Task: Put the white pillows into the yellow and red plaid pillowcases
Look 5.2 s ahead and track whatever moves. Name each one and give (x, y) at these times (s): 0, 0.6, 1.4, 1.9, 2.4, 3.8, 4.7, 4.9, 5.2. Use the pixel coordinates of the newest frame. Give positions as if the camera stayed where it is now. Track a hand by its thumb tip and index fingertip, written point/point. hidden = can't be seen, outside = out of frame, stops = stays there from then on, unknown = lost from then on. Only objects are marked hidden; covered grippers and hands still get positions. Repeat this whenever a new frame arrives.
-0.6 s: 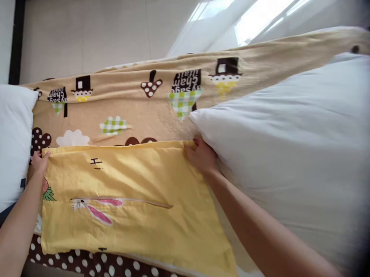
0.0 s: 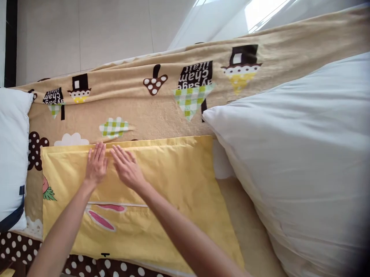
yellow pillowcase with rabbit print: (128, 202) (126, 203) (119, 204) (123, 207) (122, 201) (124, 204) (123, 204) (124, 204) (127, 204)
left hand: (102, 158)/(101, 145) (87, 159)/(81, 145) (106, 179)/(105, 166) (44, 209)/(34, 201) (46, 243)/(47, 247) (118, 230)/(115, 215) (108, 214)/(105, 200) (77, 222)/(68, 211) (58, 208)/(44, 204)
right hand: (120, 161)/(114, 149) (148, 161)/(150, 147) (123, 179)/(119, 166) (224, 218)/(229, 204) (231, 274)/(232, 276) (137, 241)/(130, 228) (161, 216)/(162, 204) (211, 232)/(215, 217) (166, 215)/(167, 201)

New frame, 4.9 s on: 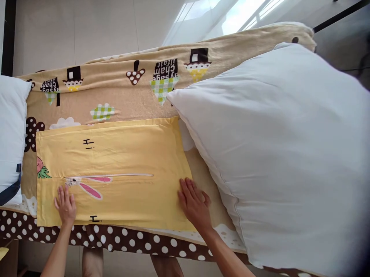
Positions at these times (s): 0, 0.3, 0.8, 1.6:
left hand: (71, 195)/(64, 186) (55, 182)/(41, 179) (82, 142)/(76, 134) (90, 159)/(85, 147)
right hand: (179, 192)/(182, 178) (145, 180)/(145, 167) (119, 140)/(117, 130) (124, 162)/(125, 149)

